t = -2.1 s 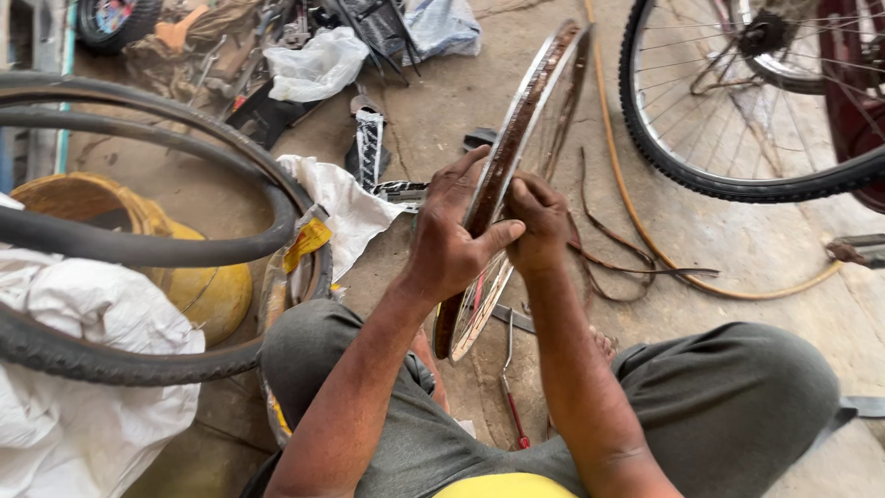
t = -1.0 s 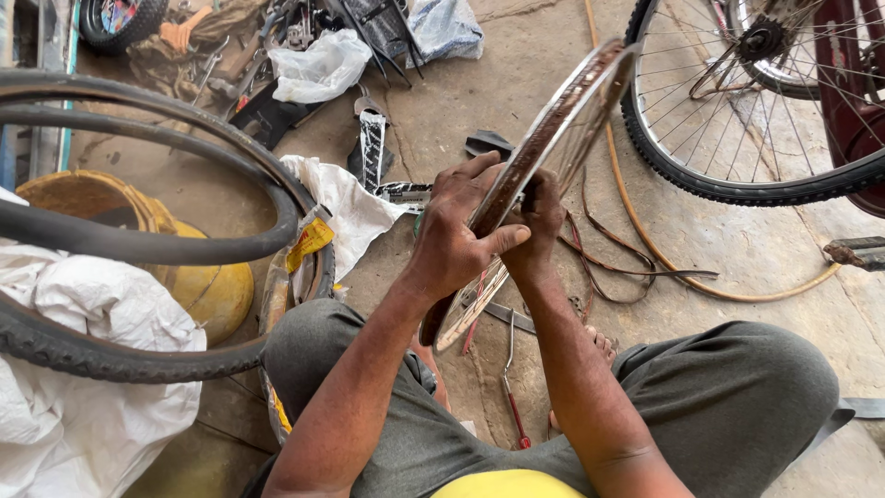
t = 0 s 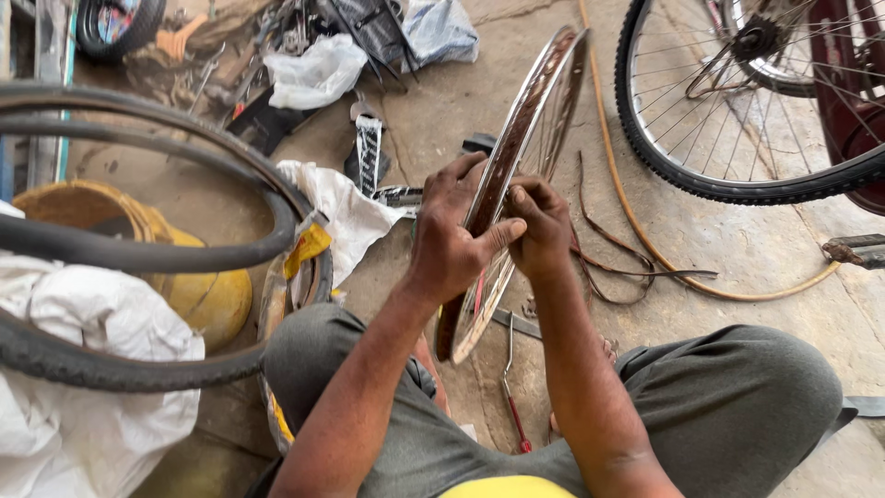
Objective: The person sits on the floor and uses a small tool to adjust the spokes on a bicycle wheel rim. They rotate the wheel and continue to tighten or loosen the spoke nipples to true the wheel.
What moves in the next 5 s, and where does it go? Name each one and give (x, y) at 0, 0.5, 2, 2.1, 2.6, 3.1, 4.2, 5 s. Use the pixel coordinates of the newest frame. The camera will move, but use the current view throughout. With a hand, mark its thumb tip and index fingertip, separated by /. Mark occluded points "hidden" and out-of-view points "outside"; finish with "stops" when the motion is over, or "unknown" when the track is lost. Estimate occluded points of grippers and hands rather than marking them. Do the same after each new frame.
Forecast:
rusty spoked bicycle wheel rim: (510, 194) (515, 196) (510, 198) (510, 196) (514, 197) (518, 198) (513, 199) (486, 207)
left hand: (520, 227)/(495, 165) (524, 235)/(500, 171) (517, 226)/(494, 177) (525, 227)/(498, 174) (515, 232)/(495, 176) (528, 236)/(506, 174) (514, 225)/(492, 170) (476, 209)/(465, 193)
right hand: (518, 185)/(505, 186) (497, 190)/(506, 174) (511, 204)/(506, 199) (505, 198)/(515, 193) (484, 194)/(486, 185) (520, 190)/(505, 181) (522, 189)/(514, 176) (451, 223)/(446, 209)

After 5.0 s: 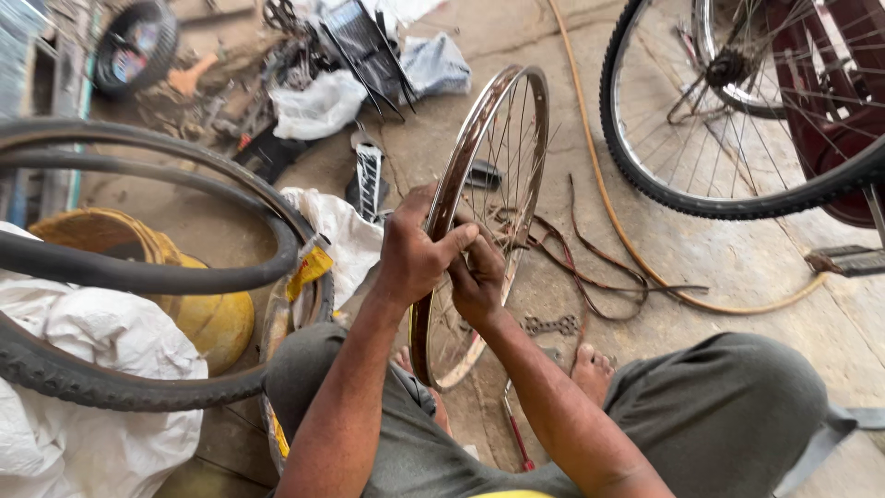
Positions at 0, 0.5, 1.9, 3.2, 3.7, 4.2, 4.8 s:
rusty spoked bicycle wheel rim: (481, 225) (490, 225) (504, 200) (488, 221) (492, 221) (498, 224) (487, 215)
small metal spoke wrench: hidden (495, 212) (498, 211) (515, 205) (495, 205) (502, 215) (478, 229)
left hand: (472, 227)/(461, 213) (495, 229)/(477, 192) (499, 239)/(487, 200) (481, 248)/(461, 213) (494, 259)/(488, 220) (497, 261)/(489, 231) (495, 243)/(467, 194)
right hand: (448, 242)/(443, 229) (495, 220)/(499, 214) (494, 218)/(498, 210) (517, 213)/(513, 208) (495, 209)/(498, 203) (499, 206)/(499, 202) (477, 231)/(467, 218)

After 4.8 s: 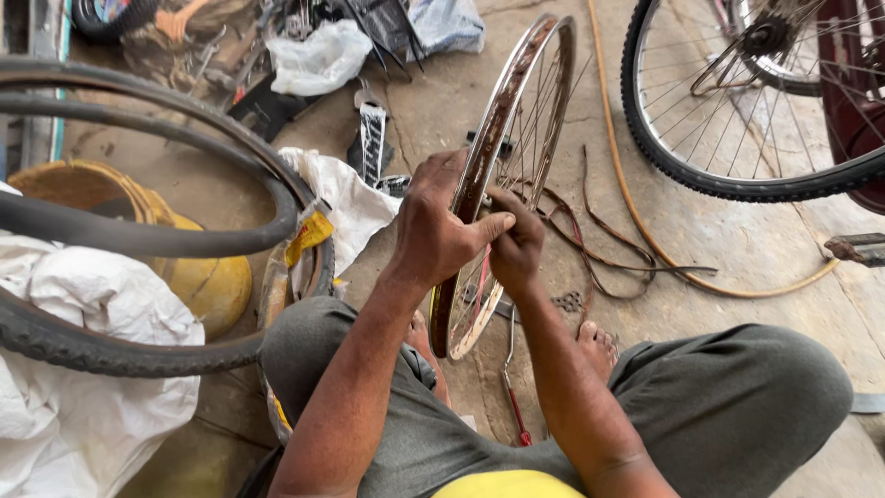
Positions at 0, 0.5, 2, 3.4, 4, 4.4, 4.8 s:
rusty spoked bicycle wheel rim: (501, 187) (515, 187) (527, 189) (519, 188) (514, 185) stops
left hand: (507, 216)/(480, 163) (529, 229)/(506, 173) (538, 232)/(517, 169) (484, 196)/(497, 167) (481, 179)/(487, 154) (480, 185)/(493, 164) (472, 186)/(485, 168)
right hand: (486, 203)/(476, 189) (509, 207)/(501, 195) (514, 184)/(498, 189) (494, 183)/(505, 208) (501, 200)/(488, 184) (503, 195)/(489, 190) (505, 192)/(494, 180)

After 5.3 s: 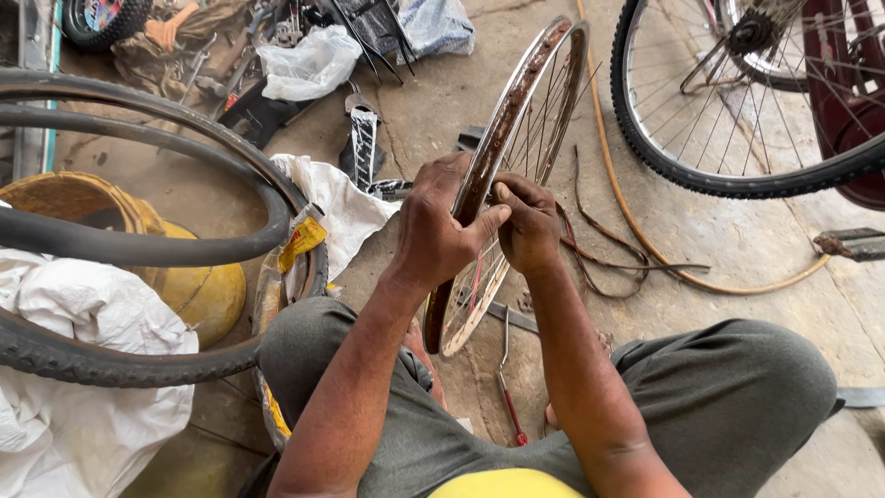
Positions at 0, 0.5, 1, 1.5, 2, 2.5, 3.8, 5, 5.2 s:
small metal spoke wrench: (492, 194) hidden hidden hidden hidden (504, 198) hidden (512, 187) hidden
left hand: (504, 210)/(483, 166) (509, 213)/(481, 160) (524, 218)/(497, 164) (522, 206)/(498, 176) (504, 219)/(480, 161) (526, 224)/(503, 178) (508, 226)/(491, 166) (536, 226)/(507, 170) (540, 231)/(511, 157)
right hand: (503, 189)/(490, 181) (499, 179)/(478, 172) (485, 181)/(501, 203) (499, 207)/(496, 207) (509, 195)/(503, 186) (508, 200)/(505, 185) (495, 207)/(497, 173) (519, 186)/(511, 174) (525, 174)/(502, 173)

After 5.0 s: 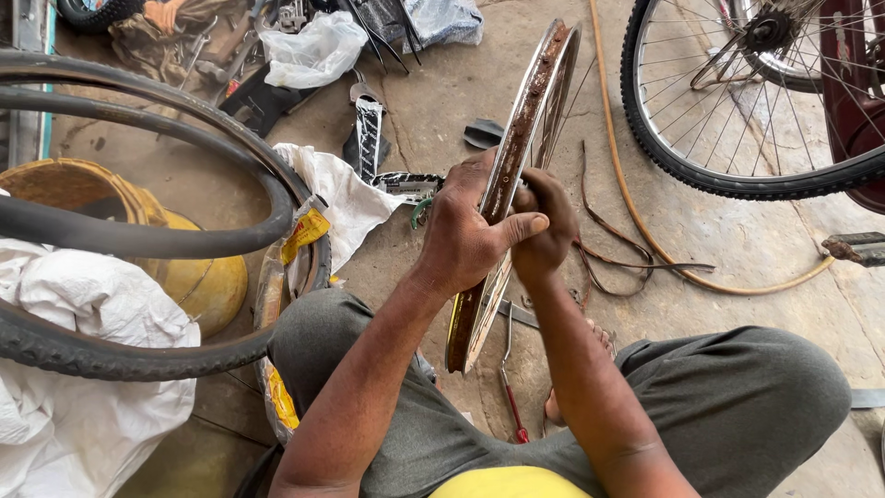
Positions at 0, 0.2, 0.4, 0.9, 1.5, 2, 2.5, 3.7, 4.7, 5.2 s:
rusty spoked bicycle wheel rim: (512, 194) (518, 195) (519, 198) (514, 197) (531, 202) (519, 197) (518, 200) (522, 205) (514, 214) (497, 213)
small metal spoke wrench: (521, 184) hidden hidden hidden hidden hidden (516, 211) (533, 209) (520, 191) (514, 182)
left hand: (546, 225)/(518, 167) (550, 230)/(522, 154) (547, 229)/(522, 152) (529, 223)/(510, 157) (559, 242)/(536, 164) (545, 228)/(519, 155) (537, 236)/(511, 160) (545, 241)/(524, 173) (527, 228)/(511, 175) (510, 227)/(497, 183)
right hand: (528, 183)/(520, 170) (535, 171)/(512, 170) (525, 198)/(523, 175) (511, 206)/(521, 171) (532, 216)/(525, 199) (508, 194)/(521, 207) (520, 218)/(499, 192) (516, 188)/(529, 200) (525, 187)/(528, 177) (509, 193)/(504, 186)

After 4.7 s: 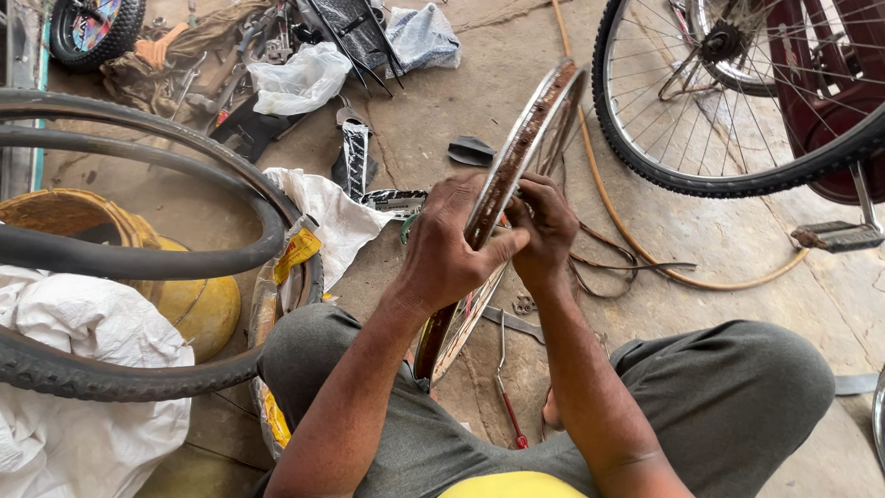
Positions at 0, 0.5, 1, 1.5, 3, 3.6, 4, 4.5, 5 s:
small metal spoke wrench: (503, 200) (496, 192) (546, 175) (493, 187) (505, 192) (516, 173) (518, 181) (504, 182) (506, 185)
left hand: (511, 233)/(492, 183) (495, 233)/(480, 192) (482, 231)/(467, 201) (500, 234)/(461, 150) (504, 244)/(490, 168) (474, 237)/(466, 167) (465, 207)/(481, 191) (471, 202)/(482, 199) (461, 193)/(471, 194)
right hand: (507, 196)/(509, 186) (493, 202)/(487, 196) (553, 183)/(548, 179) (486, 191)/(484, 182) (505, 201)/(503, 196) (516, 186)/(512, 175) (510, 187)/(506, 186) (499, 194)/(496, 186) (493, 194)/(495, 190)

